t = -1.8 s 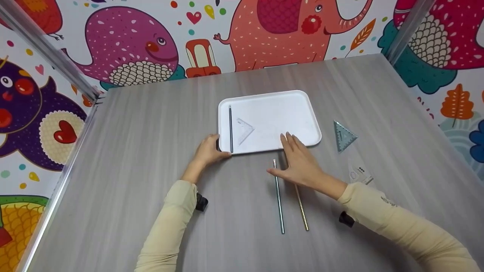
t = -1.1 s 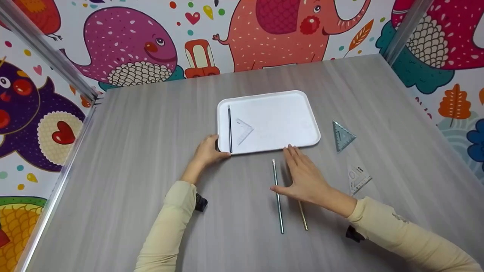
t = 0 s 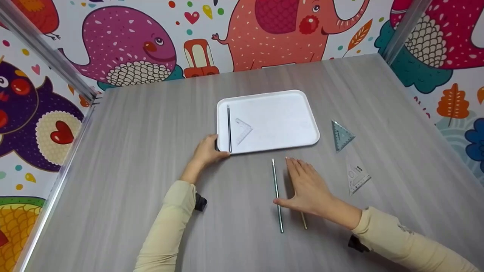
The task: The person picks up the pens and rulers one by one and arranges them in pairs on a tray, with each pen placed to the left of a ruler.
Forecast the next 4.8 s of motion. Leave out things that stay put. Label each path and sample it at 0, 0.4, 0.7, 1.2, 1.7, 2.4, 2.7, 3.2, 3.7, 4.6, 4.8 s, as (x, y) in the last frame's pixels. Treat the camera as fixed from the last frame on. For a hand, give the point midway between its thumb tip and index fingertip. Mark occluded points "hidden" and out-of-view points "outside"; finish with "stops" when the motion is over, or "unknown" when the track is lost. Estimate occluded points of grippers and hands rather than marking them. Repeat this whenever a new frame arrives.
teal pencil: (277, 194) (277, 194) (277, 194) (277, 194) (277, 195) (270, 192) (269, 193) (271, 197) (270, 195) (269, 176) (267, 171)
right hand: (281, 183) (280, 189) (279, 195) (278, 204) (278, 213) (280, 211) (282, 209) (280, 217) (279, 215) (275, 197) (273, 192)

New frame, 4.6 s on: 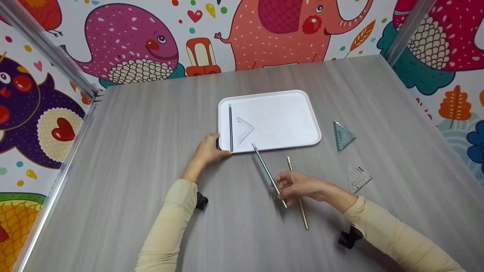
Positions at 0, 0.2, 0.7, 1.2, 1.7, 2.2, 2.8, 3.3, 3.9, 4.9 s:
teal pencil: (270, 175) (268, 171) (267, 164) (267, 158) (263, 151) (264, 145) (263, 141) (262, 138) (262, 135) (262, 128)
right hand: (276, 196) (274, 192) (272, 185) (271, 177) (267, 171) (268, 163) (267, 160) (265, 156) (263, 153) (263, 144)

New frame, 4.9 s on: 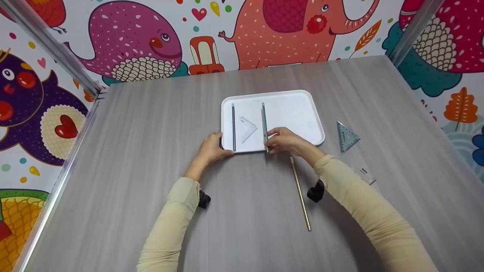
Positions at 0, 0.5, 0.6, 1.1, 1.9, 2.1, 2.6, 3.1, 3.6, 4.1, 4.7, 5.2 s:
right hand: (265, 144) (264, 140) (264, 139) (265, 137) (265, 135) (265, 136) (264, 136) (263, 136) (264, 135) (266, 134) (271, 138) (274, 145)

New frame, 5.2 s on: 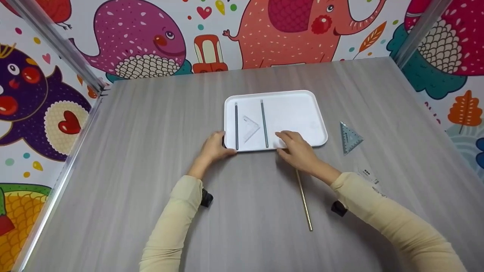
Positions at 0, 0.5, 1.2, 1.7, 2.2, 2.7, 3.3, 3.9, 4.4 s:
long clear triangle ruler: (368, 175) (368, 175) (368, 175) (368, 175) (368, 175) (368, 175) (368, 175) (363, 182) (356, 184)
right hand: (277, 145) (284, 148) (299, 158) (311, 164) (329, 168) (348, 173) (362, 183) (363, 188) (362, 183)

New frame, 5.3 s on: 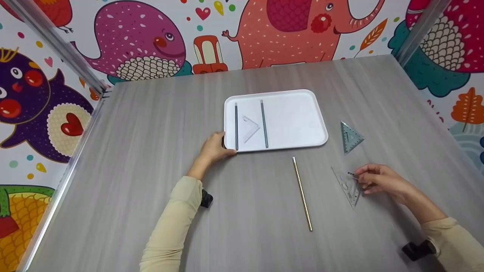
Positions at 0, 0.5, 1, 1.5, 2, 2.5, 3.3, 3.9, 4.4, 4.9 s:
long clear triangle ruler: (349, 185) (343, 183) (336, 183) (328, 182) (323, 179) (312, 174) (290, 167) (283, 165) (278, 163) (279, 153)
right hand: (356, 181) (351, 179) (345, 178) (336, 177) (331, 173) (322, 166) (301, 160) (293, 158) (288, 154) (287, 145)

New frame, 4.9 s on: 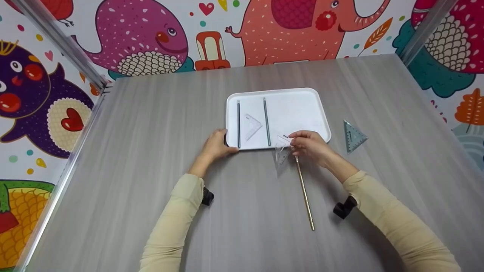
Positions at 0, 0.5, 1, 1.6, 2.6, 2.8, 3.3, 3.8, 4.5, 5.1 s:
long clear triangle ruler: (282, 152) (281, 148) (279, 143) (280, 140) (278, 138) (278, 135) (276, 135) (276, 133) (278, 130) (277, 127)
right hand: (290, 144) (289, 141) (288, 137) (288, 135) (285, 132) (285, 131) (283, 130) (282, 129) (285, 127) (285, 124)

